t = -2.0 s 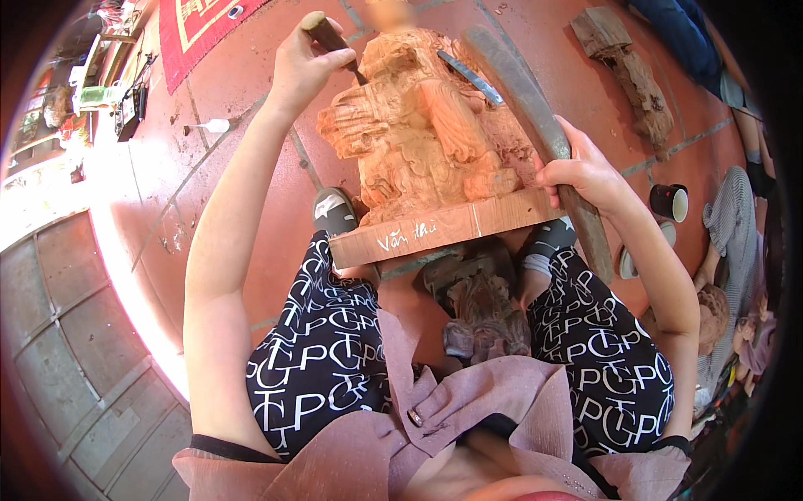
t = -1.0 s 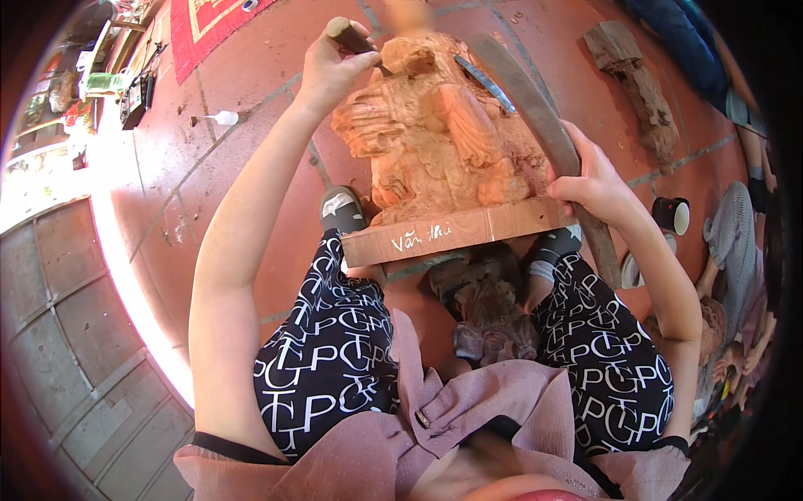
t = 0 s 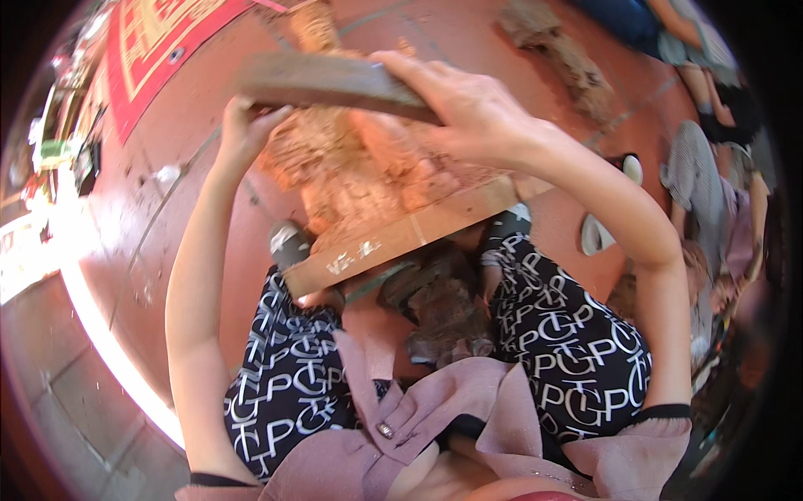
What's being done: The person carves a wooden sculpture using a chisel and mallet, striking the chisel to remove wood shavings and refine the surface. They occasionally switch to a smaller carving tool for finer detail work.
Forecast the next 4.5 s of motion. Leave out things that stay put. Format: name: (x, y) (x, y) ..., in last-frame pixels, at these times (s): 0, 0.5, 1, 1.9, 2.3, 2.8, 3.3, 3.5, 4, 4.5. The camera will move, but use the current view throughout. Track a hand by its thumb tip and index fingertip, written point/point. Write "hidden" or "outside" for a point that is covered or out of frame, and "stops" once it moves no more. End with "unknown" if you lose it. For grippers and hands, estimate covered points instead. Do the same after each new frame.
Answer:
wooden-handled chisel: (261, 109) (270, 93) (277, 89) (272, 102) (258, 87) (284, 69) (244, 88) (253, 88) (249, 87) (249, 98)
long wooden mallet stick: (395, 96) (408, 85) (392, 58) (375, 65) (390, 75) (375, 32) (419, 86) (436, 114) (464, 136) (478, 134)
left hand: (285, 108)/(281, 92) (285, 100)/(274, 82) (293, 99)/(287, 81) (292, 106)/(288, 86) (272, 92)/(261, 76) (294, 80)/(292, 59) (254, 89)/(247, 77) (263, 90)/(253, 75) (258, 87)/(248, 74) (255, 97)/(245, 85)
right hand: (413, 118)/(379, 56) (439, 113)/(398, 41) (406, 81)/(365, 3) (424, 78)/(351, 35) (417, 96)/(368, 34) (384, 57)/outside (430, 113)/(389, 41) (449, 156)/(416, 92) (466, 174)/(443, 117) (474, 168)/(461, 127)

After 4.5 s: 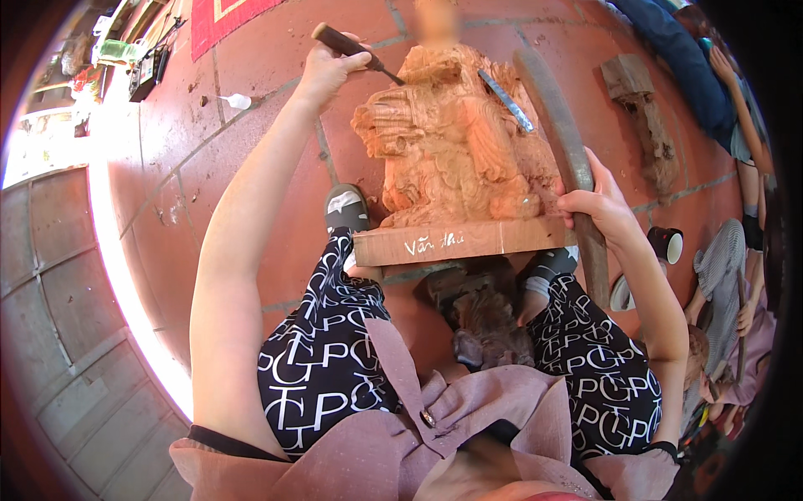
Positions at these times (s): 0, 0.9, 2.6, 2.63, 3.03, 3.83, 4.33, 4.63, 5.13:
wooden-handled chisel: (358, 54) (383, 55) (376, 84) (373, 79) (390, 79) (387, 59) (393, 68) (387, 64) (374, 51)
long wooden mallet stick: (573, 169) (579, 187) stops
left hand: (365, 55)/(357, 40) (396, 58)/(388, 41) (400, 90)/(398, 83) (401, 84)/(398, 78) (413, 85)/(407, 81) (413, 64)/(409, 59) (418, 74)/(414, 69) (412, 70)/(410, 66) (402, 51)/(398, 49)
right hand: (563, 198)/(558, 157) (572, 211)/(559, 174) (571, 211)/(558, 177) (571, 211)/(557, 174) (571, 210)/(557, 171) (571, 209)/(558, 177) (571, 210)/(559, 180) (571, 209)/(560, 180) (570, 213)/(555, 165)

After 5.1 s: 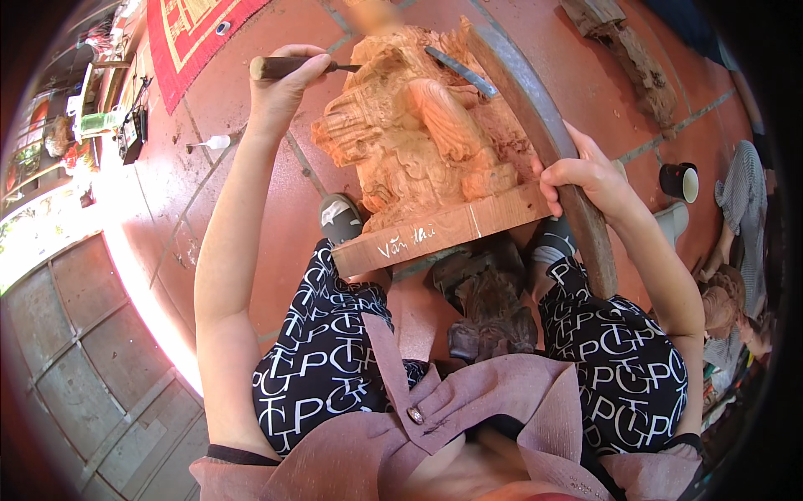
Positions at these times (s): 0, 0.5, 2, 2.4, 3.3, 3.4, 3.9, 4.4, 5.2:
wooden-handled chisel: (305, 68) (335, 69) (315, 314) (268, 277) (285, 270) (277, 264) (279, 250) (286, 273) (353, 304)
long wooden mallet stick: (557, 148) (557, 147) (636, 157) hidden hidden hidden hidden hidden (586, 251)
left hand: (331, 58)/(329, 57) (366, 76)/(362, 69) (329, 308)/(319, 294) (292, 273)/(274, 255) (307, 268)/(295, 251) (300, 265)/(288, 246) (293, 259)/(290, 234) (301, 282)/(300, 255) (356, 312)/(362, 293)
right hand: (549, 176)/(525, 125) (549, 175)/(528, 130) (611, 159)/(602, 129) (569, 260)/(571, 230) (548, 278)/(552, 259) (555, 276)/(559, 257) (573, 264)/(577, 247) (625, 202)/(634, 179) (503, 129)/(480, 111)

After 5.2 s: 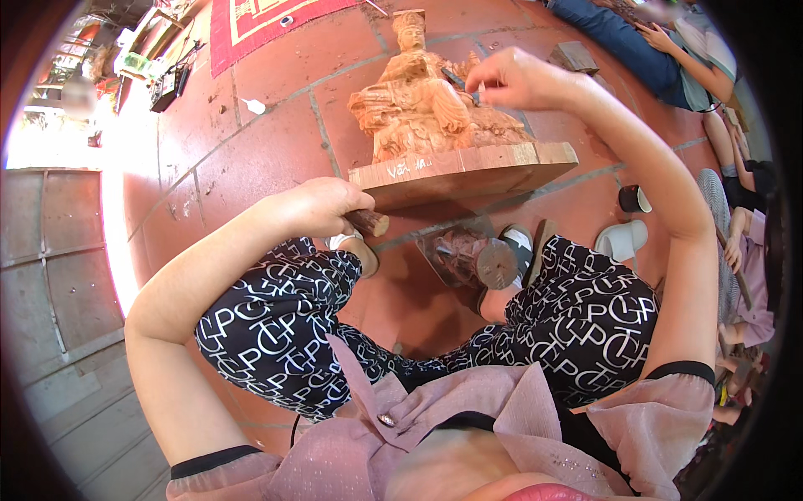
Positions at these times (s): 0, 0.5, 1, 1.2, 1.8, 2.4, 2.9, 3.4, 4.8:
wooden-handled chisel: (351, 217) (396, 222) (359, 55) (326, 74) (390, 86) (412, 88) stops
flat metal scraper blade: (457, 83) (457, 83) (457, 83) (471, 88) (474, 78) (499, 47) (495, 70) (449, 85) (444, 76)
left hand: (349, 232)/(358, 218) (390, 250)/(397, 233) (378, 45)/(384, 51) (324, 55)/(331, 57) (404, 88)/(403, 73) (410, 102)/(416, 83) (401, 109)/(406, 100) stops
right hand: (488, 99)/(475, 91) (504, 154)/(496, 136) (491, 95)/(492, 93) (479, 95)/(482, 90) (478, 87)/(481, 84) (506, 53)/(507, 56) (493, 88)/(496, 91) (462, 101)/(458, 95) (458, 94)/(448, 87)

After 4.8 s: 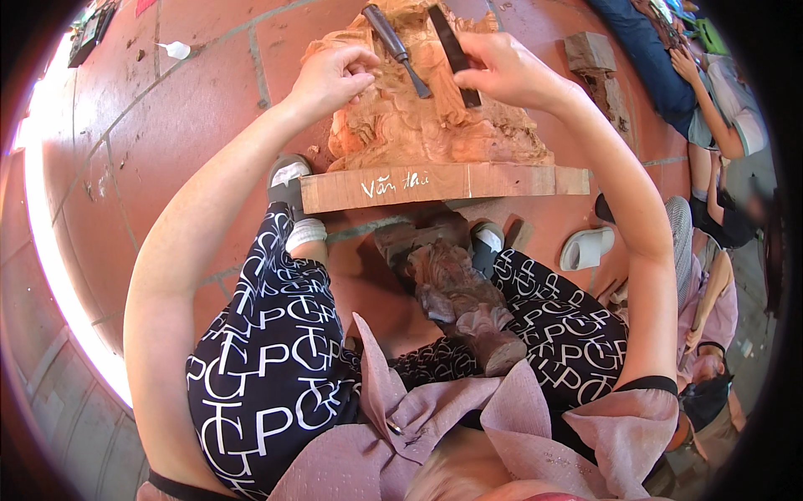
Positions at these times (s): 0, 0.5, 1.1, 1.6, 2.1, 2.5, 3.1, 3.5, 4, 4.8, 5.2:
flat metal scraper blade: (454, 55) (427, 57) (420, 51) (439, 27) (440, 63) (431, 55) (417, 42) (449, 31) (496, 61) (468, 45) (456, 33)
left hand: (369, 76)/(375, 65) (367, 77)/(375, 66) (370, 76)/(375, 65) outside/(428, 4) (431, 29)/(428, 50) (412, 25)/(415, 43) (404, 18)/(406, 40) outside (429, 209)/(448, 179) (422, 200)/(447, 174) (420, 201)/(446, 175)
right hand: (461, 77)/(449, 62) (450, 78)/(436, 64) (445, 72)/(435, 60) (438, 32)/(433, 8) (450, 72)/(443, 58) (439, 66)/(430, 49) (425, 57)/(424, 42) (450, 36)/(445, 28) (475, 79)/(486, 70) (457, 70)/(459, 58) (450, 47)/(454, 38)

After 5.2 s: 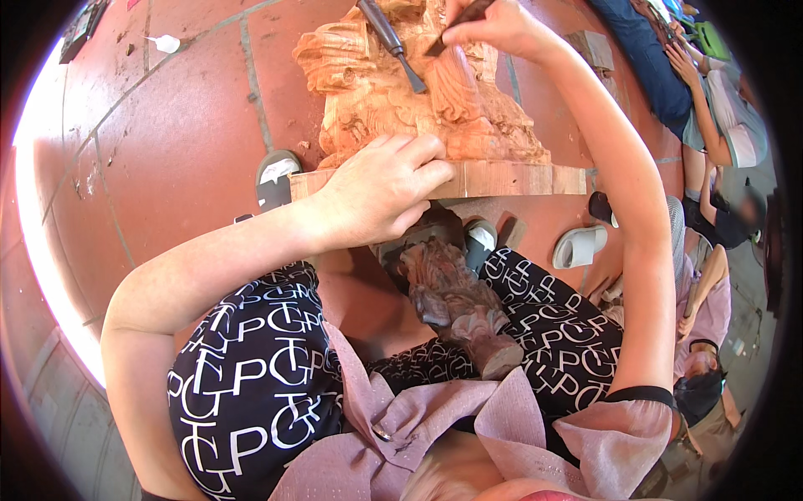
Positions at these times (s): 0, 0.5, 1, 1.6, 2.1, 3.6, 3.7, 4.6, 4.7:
flat metal scraper blade: (459, 25) (477, 28) (470, 32) (473, 55) (485, 89) (285, 42) (291, 43) (268, 48) (282, 58)
right hand: (452, 40)/(456, 31) (462, 47)/(468, 37) (453, 48)/(463, 41) (452, 74)/(448, 73) (471, 76)/(460, 103) (499, 134)/(496, 130) stops

